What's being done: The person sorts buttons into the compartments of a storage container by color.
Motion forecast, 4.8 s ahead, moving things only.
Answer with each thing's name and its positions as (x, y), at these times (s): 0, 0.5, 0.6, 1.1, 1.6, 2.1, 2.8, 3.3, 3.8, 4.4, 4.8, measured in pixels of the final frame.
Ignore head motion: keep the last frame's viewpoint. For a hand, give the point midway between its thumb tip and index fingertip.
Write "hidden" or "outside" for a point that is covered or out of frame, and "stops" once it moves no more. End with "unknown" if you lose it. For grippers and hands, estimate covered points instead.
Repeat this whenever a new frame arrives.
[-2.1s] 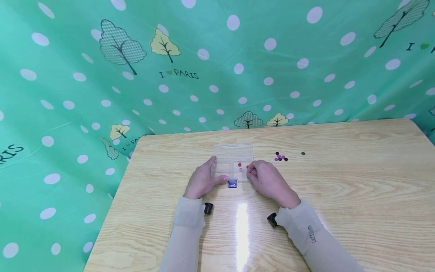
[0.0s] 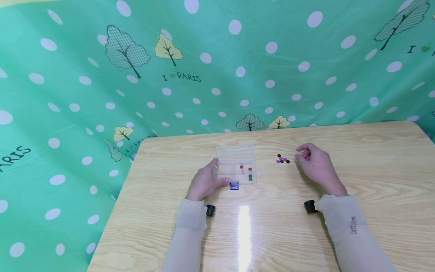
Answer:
right hand: (297, 152) (304, 154) (304, 154) (305, 155) (305, 156) (306, 157) (307, 157) (306, 157) (305, 156) (297, 155) (291, 156)

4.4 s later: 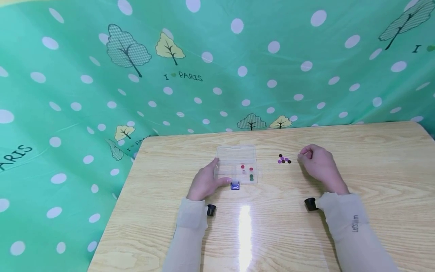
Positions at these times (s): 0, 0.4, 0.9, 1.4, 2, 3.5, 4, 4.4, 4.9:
right hand: (299, 156) (293, 156) (284, 158) (273, 162) (262, 167) (244, 174) (245, 174) (246, 173) (249, 170)

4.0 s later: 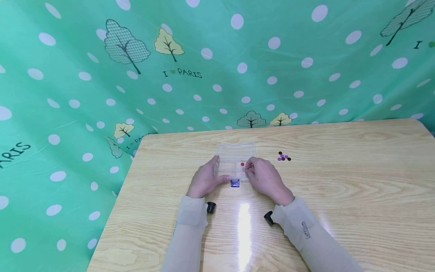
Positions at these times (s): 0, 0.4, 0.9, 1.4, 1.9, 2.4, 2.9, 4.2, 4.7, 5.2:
right hand: (244, 172) (246, 171) (249, 168) (257, 164) (267, 160) (275, 158) (282, 157) (288, 159) stops

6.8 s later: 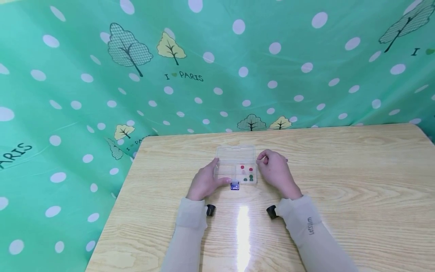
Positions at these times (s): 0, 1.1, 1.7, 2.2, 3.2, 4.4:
right hand: (256, 160) (239, 164) (231, 165) (229, 165) (234, 163) (259, 159)

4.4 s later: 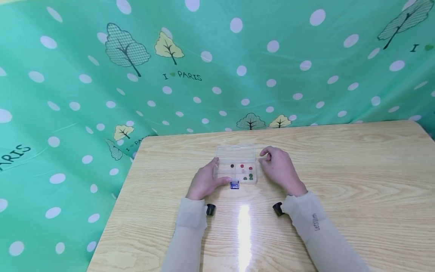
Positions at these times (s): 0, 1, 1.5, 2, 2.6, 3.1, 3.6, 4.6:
right hand: (259, 158) (275, 161) (279, 163) (281, 163) stops

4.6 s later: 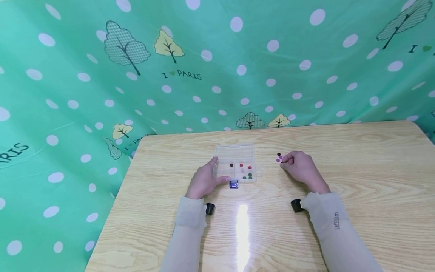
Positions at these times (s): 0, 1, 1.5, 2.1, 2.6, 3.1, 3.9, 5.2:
right hand: (281, 164) (278, 160) (272, 159) (265, 158) (258, 159) (251, 161) (242, 165) (228, 167)

